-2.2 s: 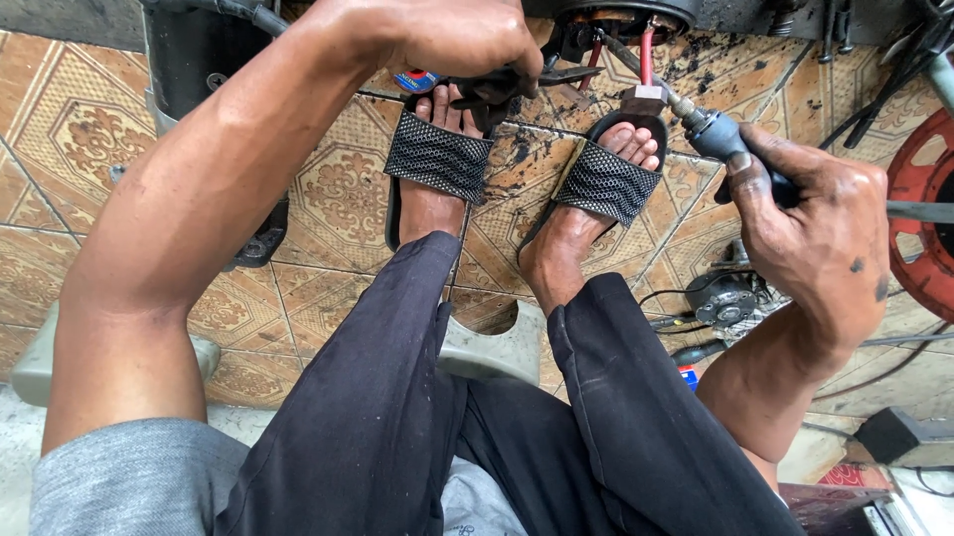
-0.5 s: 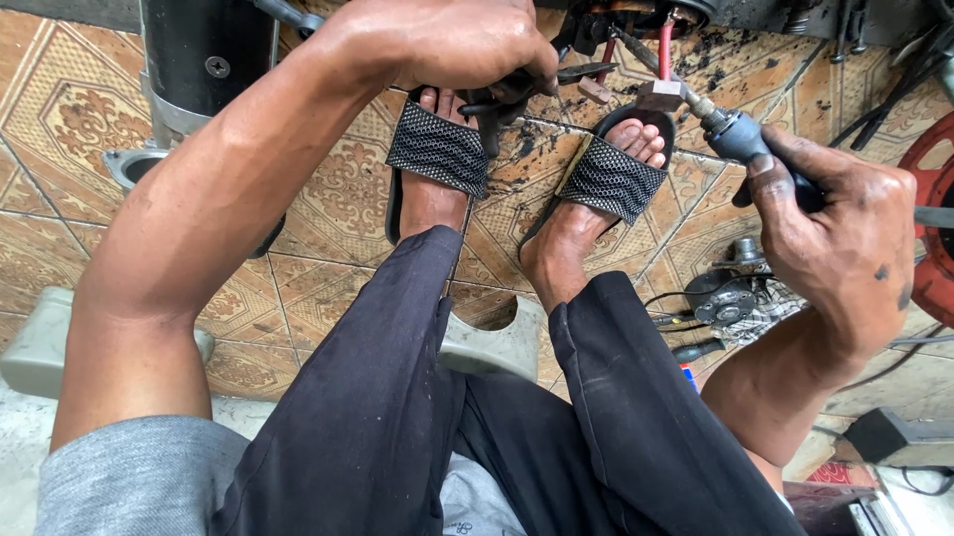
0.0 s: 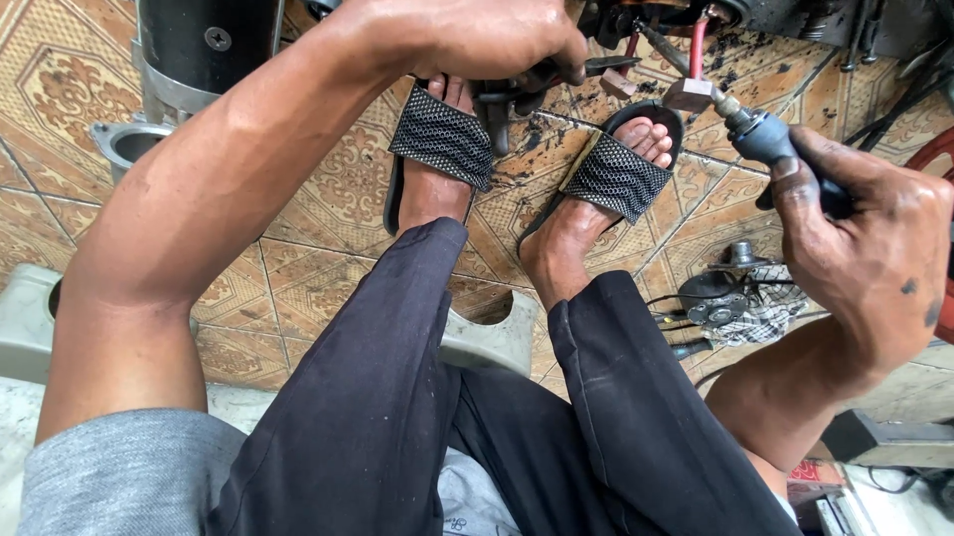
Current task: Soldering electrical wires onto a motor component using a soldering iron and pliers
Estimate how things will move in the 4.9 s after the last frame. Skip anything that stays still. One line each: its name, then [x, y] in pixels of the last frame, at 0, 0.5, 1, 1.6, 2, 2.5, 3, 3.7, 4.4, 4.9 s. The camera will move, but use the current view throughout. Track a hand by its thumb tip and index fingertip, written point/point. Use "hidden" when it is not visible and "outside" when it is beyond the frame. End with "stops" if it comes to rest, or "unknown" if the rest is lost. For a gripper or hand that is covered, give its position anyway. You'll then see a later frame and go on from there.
soldering iron with blue-grey handle: [760, 137] [766, 126] [768, 124] [773, 128] [775, 122] [768, 122] [796, 139] [779, 167] [766, 126] [748, 121]
black-handled pliers: [578, 70] [575, 69] [583, 66] [583, 67] [587, 64] [582, 62] [581, 59] [584, 61] [548, 96] [437, 119]
carbon brush with red-sleeved lead: [619, 83] [615, 82] [616, 81] [616, 81] [617, 76] [614, 76] [616, 72] [621, 71] [620, 96] [523, 102]
left hand: [576, 75]/[535, 70] [575, 69]/[543, 61] [571, 69]/[539, 46] [577, 67]/[540, 67] [583, 56]/[542, 50] [581, 54]/[541, 53] [580, 57]/[535, 53] [582, 56]/[531, 62] [573, 99]/[548, 121] [426, 109]/[458, 105]
right hand: [787, 160]/[795, 123] [790, 148]/[796, 118] [797, 151]/[809, 115] [799, 156]/[815, 116] [800, 152]/[819, 109] [798, 152]/[812, 110] [827, 166]/[818, 132] [758, 188]/[766, 173] [755, 150]/[775, 130] [751, 149]/[765, 129]

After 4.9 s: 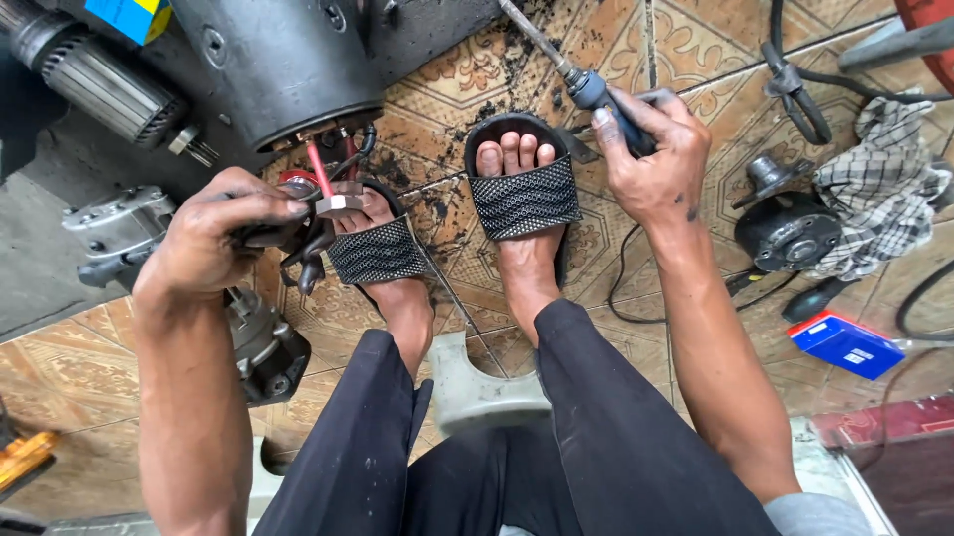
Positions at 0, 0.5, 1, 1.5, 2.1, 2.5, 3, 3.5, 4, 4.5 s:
soldering iron with blue-grey handle: [587, 89] [606, 109] [584, 118] [578, 113] [575, 135] [577, 160] [586, 141] [546, 181] [451, 165] [448, 161]
black-handled pliers: [306, 220] [297, 215] [278, 210] [270, 195] [282, 214] [418, 194] [366, 197] stops
carbon brush with red-sleeved lead: [352, 180] [343, 183] [332, 175] [325, 170] [357, 154] [374, 146] stops
short piece of solder wire: hidden hidden hidden hidden hidden [332, 71] [302, 70] [316, 81] [330, 92] [344, 105]
left hand: [279, 222]/[296, 210] [281, 214]/[288, 200] [279, 204]/[275, 206] [277, 194]/[214, 217] [313, 228]/[277, 260] [420, 240]/[404, 228] [151, 53]/[135, 10] unknown
right hand: [602, 117]/[614, 87] [622, 130]/[629, 104] [599, 138]/[606, 113] [593, 134]/[599, 109] [589, 155]/[597, 132] [585, 181]/[596, 165] [589, 166]/[596, 144] [556, 201]/[573, 161] [458, 186]/[474, 146] [456, 177]/[465, 141]

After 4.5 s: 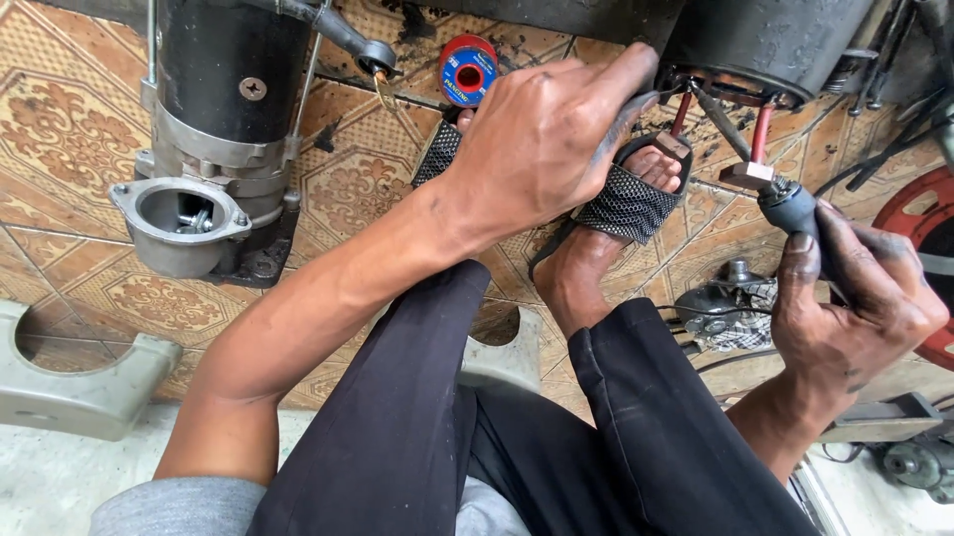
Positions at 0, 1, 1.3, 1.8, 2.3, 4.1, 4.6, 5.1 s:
soldering iron with blue-grey handle: [789, 207] [797, 209] [813, 216] [774, 243] [766, 223] stops
left hand: [611, 112]/[641, 60] [653, 114]/[654, 81] [621, 100]/[617, 97] unknown
right hand: [803, 227]/[824, 200] [815, 225]/[831, 204] [831, 243]/[853, 214] [787, 265]/[788, 243] [775, 242]/[781, 222] [785, 241]/[805, 223] stops

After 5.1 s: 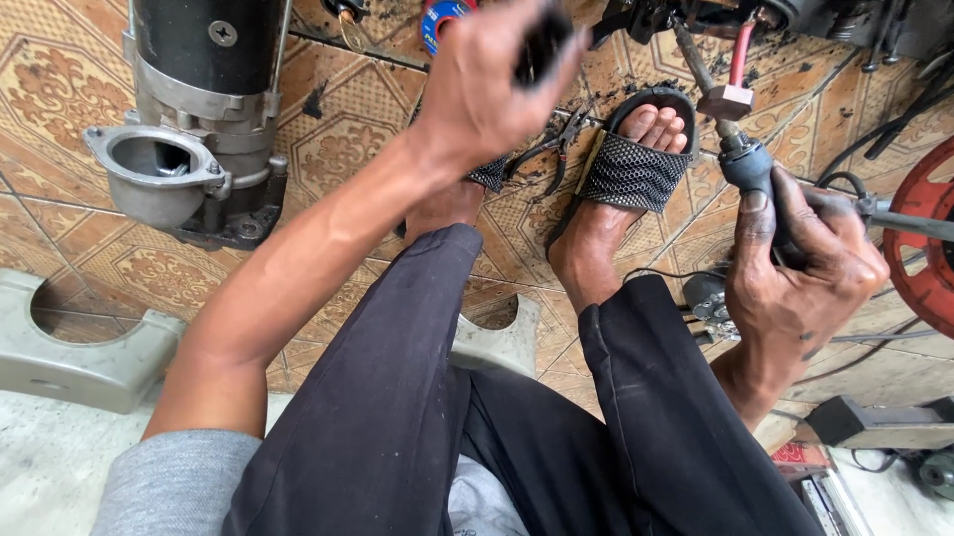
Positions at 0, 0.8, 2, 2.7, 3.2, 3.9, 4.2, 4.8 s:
black-handled pliers: [563, 138] [586, 125] [631, 82] [629, 65] [568, 100] [582, 139] [590, 155] [622, 107]
carbon brush with red-sleeved lead: hidden hidden hidden [635, 41] [606, 92] [613, 136] [637, 106] [637, 106]
left hand: [577, 73]/[563, 70] [565, 161]/[547, 155] [634, 94]/[633, 109] [635, 62]/[635, 102] [563, 131]/[543, 125] [561, 174]/[544, 181] [569, 179]/[541, 188] [609, 118]/[591, 112]

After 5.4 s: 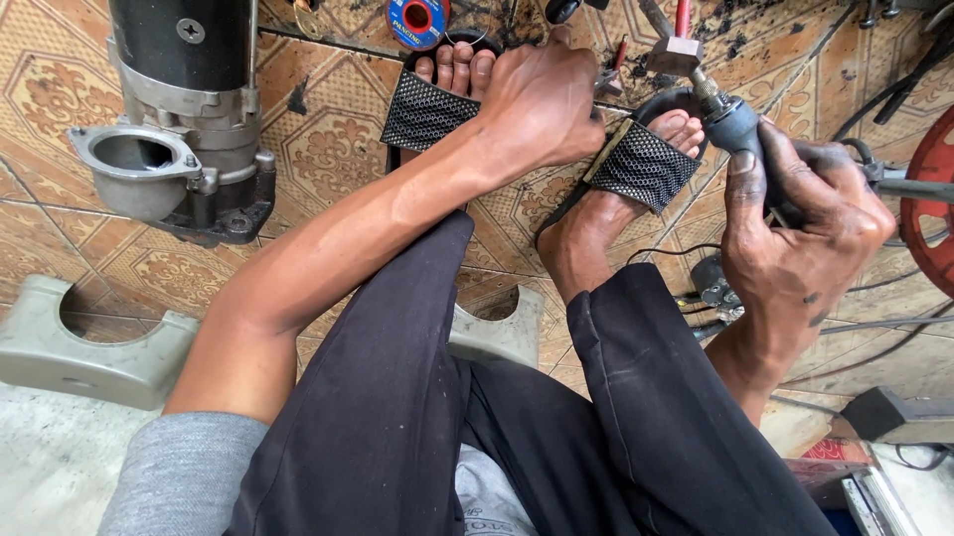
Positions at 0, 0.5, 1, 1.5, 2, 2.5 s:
soldering iron with blue-grey handle: [730, 125] [737, 128] [744, 141] [749, 134] [749, 127] [747, 122]
black-handled pliers: [599, 85] [616, 78] [557, 100] [580, 64] [569, 43] [571, 37]
carbon brush with red-sleeved lead: [611, 83] [625, 75] [594, 96] [630, 68] [623, 50] [622, 45]
left hand: [570, 108]/[571, 104] [604, 101]/[595, 90] [574, 117]/[528, 139] [555, 85]/[496, 91] [552, 62]/[532, 85] [551, 50]/[537, 75]
right hand: [744, 141]/[761, 118] [750, 148]/[765, 121] [762, 160]/[778, 130] [763, 151]/[780, 121] [765, 144]/[786, 117] [760, 135]/[779, 114]

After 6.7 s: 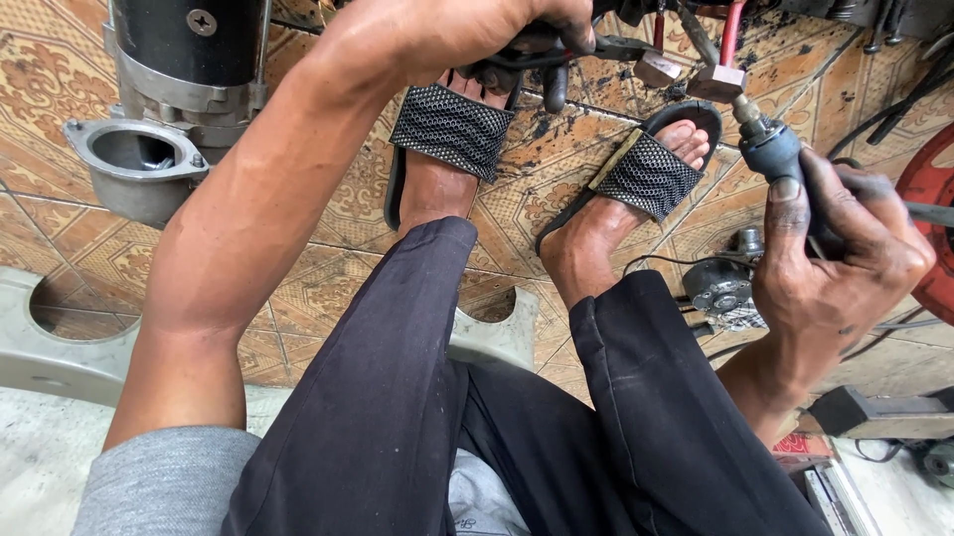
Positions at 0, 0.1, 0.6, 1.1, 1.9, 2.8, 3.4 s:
carbon brush with red-sleeved lead: [657, 69] [654, 76] [645, 84] [647, 74] stops
left hand: [591, 27]/[579, 42] [588, 41]/[567, 53] [580, 53]/[535, 50] [581, 42]/[550, 61] [588, 40]/[552, 77] [580, 42]/[545, 71] [587, 34]/[550, 56]

